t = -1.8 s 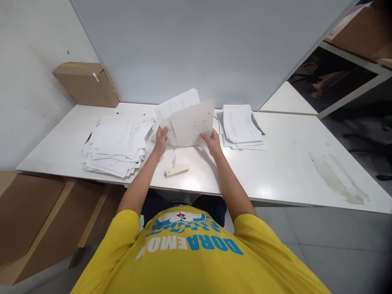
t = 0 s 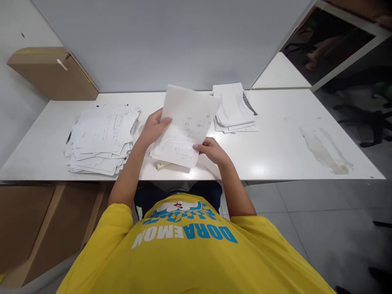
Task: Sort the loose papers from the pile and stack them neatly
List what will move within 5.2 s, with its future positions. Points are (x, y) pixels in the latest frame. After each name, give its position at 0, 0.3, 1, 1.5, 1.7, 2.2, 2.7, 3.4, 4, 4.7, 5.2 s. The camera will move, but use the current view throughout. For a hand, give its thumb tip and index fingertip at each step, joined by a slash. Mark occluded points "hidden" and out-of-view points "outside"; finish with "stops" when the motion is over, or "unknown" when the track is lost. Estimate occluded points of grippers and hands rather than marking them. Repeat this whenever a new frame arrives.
set of white printed sheets: (185, 127) (222, 140) (209, 160) (211, 162) (211, 163) (219, 158) (223, 160) (217, 163) (210, 164) (214, 157) (232, 102)
cream stapler: (162, 165) (175, 157) hidden hidden hidden (178, 159) (179, 158) (178, 159) (179, 159) (177, 158) (170, 164)
left hand: (171, 117)/(172, 109) (177, 149)/(178, 139) (174, 162)/(183, 154) (172, 162)/(183, 154) (173, 162)/(183, 154) (175, 163)/(182, 153) (175, 162)/(182, 154) (175, 161)/(180, 154) (175, 162)/(182, 155) (174, 165)/(183, 157) (176, 166)/(182, 157)
right hand: (195, 143)/(194, 142) (216, 159)/(218, 163) (209, 176)/(208, 176) (211, 179)/(209, 179) (209, 179)/(208, 186) (211, 180)/(210, 191) (212, 179)/(211, 187) (210, 182)/(208, 192) (208, 180)/(206, 185) (226, 170)/(229, 175) (243, 103)/(243, 104)

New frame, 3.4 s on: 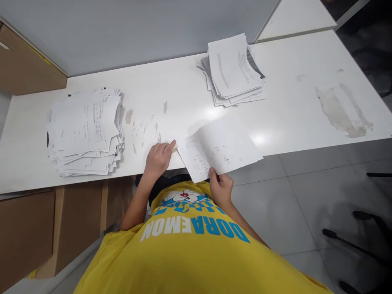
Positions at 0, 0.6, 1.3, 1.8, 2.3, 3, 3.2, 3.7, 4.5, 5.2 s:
set of white printed sheets: (217, 149) (209, 150) (211, 143) (230, 67) (217, 83) stops
set of white printed sheets: (86, 123) (86, 123) (86, 123) (86, 123) (86, 123) (119, 134) (133, 131) (131, 131) (167, 95) (171, 111)
cream stapler: (173, 149) (174, 149) (171, 149) (163, 158) (156, 167) stops
left hand: (170, 151)/(175, 142) (170, 152)/(177, 143) (169, 155)/(178, 145) (172, 156)/(178, 146) (135, 148)/(121, 132) (138, 160)/(136, 147) (126, 160)/(105, 145) (116, 158)/(104, 146) (136, 129)/(130, 109) (147, 127)/(140, 116)
right hand: (211, 168)/(209, 178) (208, 167)/(207, 171) (227, 154)/(231, 158) (244, 67)/(244, 68) (171, 113)/(170, 99) (130, 138)/(129, 135) (140, 134)/(138, 130) (138, 135)/(135, 131) (171, 122)/(172, 113) (178, 123)/(180, 118)

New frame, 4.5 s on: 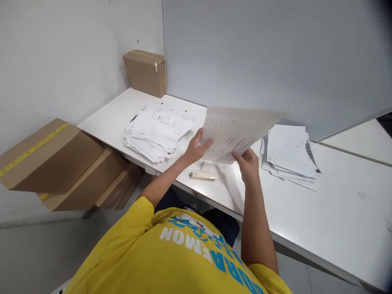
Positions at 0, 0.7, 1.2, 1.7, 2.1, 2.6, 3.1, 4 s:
set of white printed sheets: (236, 133) (229, 145) (250, 159) (245, 178) (237, 190) (237, 196) (243, 195) (243, 199)
cream stapler: (203, 176) (203, 176) (203, 176) hidden hidden hidden hidden (213, 174)
left hand: (213, 140)/(212, 127) (214, 144)/(210, 134) (238, 152)/(242, 140) (239, 165)/(240, 152) (233, 172)/(243, 159) (220, 175)/(227, 168) (224, 172)/(230, 168) (215, 178)/(218, 171)
right hand: (232, 152)/(234, 146) (235, 155)/(237, 154) (244, 173)/(248, 165) (246, 198)/(249, 188) (232, 208)/(234, 194) (233, 208)/(241, 196) (231, 202)/(244, 197) (230, 202)/(235, 199)

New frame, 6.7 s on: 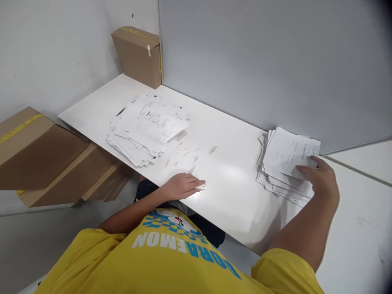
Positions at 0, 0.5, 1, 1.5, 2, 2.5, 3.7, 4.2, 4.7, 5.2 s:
set of white sheets with bold logo: (157, 122) (157, 122) (157, 122) (157, 123) (157, 124) (164, 128) (237, 128) (234, 138) (229, 147) (232, 147)
left hand: (200, 191)/(204, 183) (200, 190)/(205, 183) (200, 190)/(205, 182) (200, 190)/(204, 183) (200, 190)/(205, 184) (200, 190)/(205, 183) (203, 122)/(198, 115) (210, 126)/(204, 114) (206, 128)/(205, 121) (210, 133)/(210, 128)

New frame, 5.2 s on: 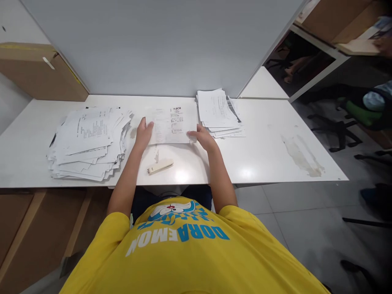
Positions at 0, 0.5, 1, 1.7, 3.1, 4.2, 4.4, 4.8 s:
set of white sheets with bold logo: (172, 123) (191, 145) (197, 157) (192, 158) (191, 159) (192, 161) (216, 135) (224, 111)
cream stapler: (160, 166) (160, 166) (165, 157) (165, 152) (166, 151) (158, 156) (154, 159) (151, 158)
left hand: (154, 122)/(153, 118) (166, 141)/(167, 145) (162, 151)/(162, 156) (163, 146)/(164, 145) (165, 147)/(166, 140) (154, 162)/(154, 158) (150, 165)/(150, 162) (142, 167)/(141, 157)
right hand: (187, 133)/(186, 127) (208, 151)/(206, 145) (214, 163)/(213, 160) (210, 163)/(208, 160) (209, 165)/(208, 163) (212, 165)/(211, 164) (231, 147)/(232, 144) (227, 119)/(234, 117)

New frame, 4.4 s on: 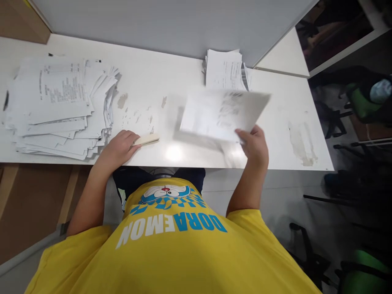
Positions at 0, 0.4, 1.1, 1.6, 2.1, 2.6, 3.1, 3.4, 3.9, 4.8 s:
set of white sheets with bold logo: (222, 114) (236, 83) (235, 90) stops
set of white sheets with printed table: (59, 90) (59, 90) (62, 91) (118, 107) (181, 125) (204, 122) (207, 137) (202, 143) (187, 148) (189, 149)
cream stapler: (145, 140) (141, 140) (137, 147) (137, 147) (137, 147) (137, 147) (137, 147) (137, 147) (148, 139) (149, 139)
left hand: (140, 145)/(141, 142) (130, 148)/(129, 135) (91, 112)/(79, 100) (129, 136)/(139, 128) (166, 154)/(160, 124) (169, 122)/(172, 115) (182, 143)/(183, 134) (174, 144)/(177, 129) (146, 145)/(150, 133) (146, 144)/(151, 133)
right hand: (234, 130)/(236, 126) (235, 95)/(243, 93) (176, 135)/(181, 123) (179, 130)/(175, 125) (186, 133)/(183, 129) (224, 136)/(224, 124) (222, 142)/(221, 134) (222, 141)/(221, 134) (209, 146)/(204, 137) (210, 145)/(206, 139)

